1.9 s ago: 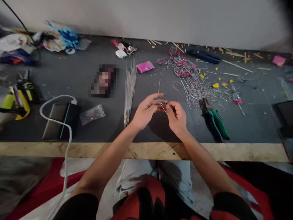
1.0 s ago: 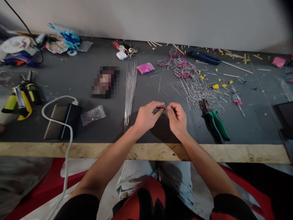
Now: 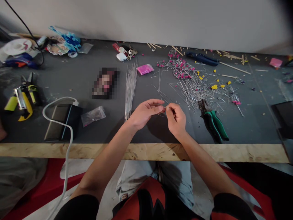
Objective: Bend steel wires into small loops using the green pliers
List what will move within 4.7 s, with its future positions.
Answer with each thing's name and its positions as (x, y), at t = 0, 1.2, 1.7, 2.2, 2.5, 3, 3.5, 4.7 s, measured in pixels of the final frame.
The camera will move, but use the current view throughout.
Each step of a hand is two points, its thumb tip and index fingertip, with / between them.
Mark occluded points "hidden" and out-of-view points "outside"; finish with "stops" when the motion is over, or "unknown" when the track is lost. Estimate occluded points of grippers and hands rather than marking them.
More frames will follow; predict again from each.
left hand: (163, 108)/(164, 103) (163, 108)/(162, 110) (163, 108)/(163, 112) (162, 111)/(162, 109) (163, 108)/(165, 105) (163, 107)/(163, 110) (161, 110)/(158, 115) (163, 114)/(164, 108)
right hand: (168, 109)/(165, 109) (167, 110)/(165, 111) (167, 112)/(164, 112) (165, 112)/(162, 113) (167, 111)/(164, 110) (166, 108)/(164, 107) (162, 111)/(162, 118) (164, 111)/(169, 116)

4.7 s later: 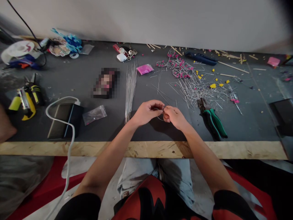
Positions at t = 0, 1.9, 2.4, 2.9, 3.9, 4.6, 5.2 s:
thin steel wire loop: (162, 115) (165, 107) (165, 108) (167, 113) (169, 113) (167, 112) (166, 110)
green-handled pliers: (211, 118) (209, 126) (198, 134) (189, 134) (180, 129) stops
left hand: (163, 112)/(164, 107) (159, 105)/(161, 105) (161, 106)/(160, 109) (165, 111)/(165, 113) (165, 112)/(163, 116) (164, 109)/(162, 113) (162, 108)/(161, 112)
right hand: (163, 109)/(168, 115) (204, 128)/(200, 126) (195, 143)/(188, 129) (187, 143)/(179, 131) (181, 137)/(177, 134) (177, 137)/(178, 136) (178, 136)/(176, 133)

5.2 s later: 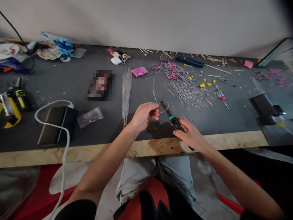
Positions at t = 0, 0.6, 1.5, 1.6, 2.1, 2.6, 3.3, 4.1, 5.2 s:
green-handled pliers: (175, 123) (175, 123) (176, 122) (176, 122) (177, 123) (175, 118) (176, 119) (175, 120) (173, 117)
left hand: (159, 106)/(158, 109) (159, 105)/(158, 110) (160, 106)/(158, 110) (160, 106)/(158, 110) (161, 106)/(159, 110) (159, 104)/(158, 107) (159, 103)/(157, 105) (157, 102)/(158, 102) (155, 103)/(160, 101)
right hand: (176, 131)/(173, 128) (175, 130)/(174, 129) (175, 129)/(172, 121) (176, 128)/(171, 120) (176, 129)/(174, 127) (175, 124)/(173, 121) (174, 125)/(172, 120) (174, 126)/(172, 121) (174, 124)/(173, 123)

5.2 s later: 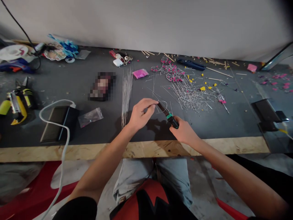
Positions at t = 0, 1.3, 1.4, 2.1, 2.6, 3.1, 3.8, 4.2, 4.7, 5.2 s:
left hand: (153, 105)/(158, 104) (156, 109)/(154, 102) (156, 109)/(153, 104) (155, 107)/(151, 105) (155, 110)/(151, 107) (152, 111)/(150, 108) (153, 110)/(151, 109) (153, 101)/(155, 111) (154, 105)/(156, 110) (154, 107)/(154, 106)

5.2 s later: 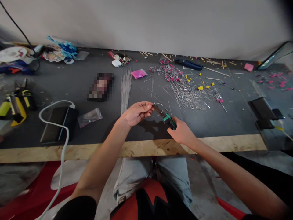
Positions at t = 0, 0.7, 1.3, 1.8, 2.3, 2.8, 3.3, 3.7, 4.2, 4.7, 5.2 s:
left hand: (152, 106)/(153, 105) (154, 105)/(148, 104) (152, 106)/(154, 106) (153, 107)/(153, 107) (153, 109)/(151, 108) (155, 108)/(152, 106) (154, 108)/(155, 107) (150, 106)/(152, 105) (150, 104)/(150, 111) (153, 107)/(155, 106) (155, 106)/(155, 109)

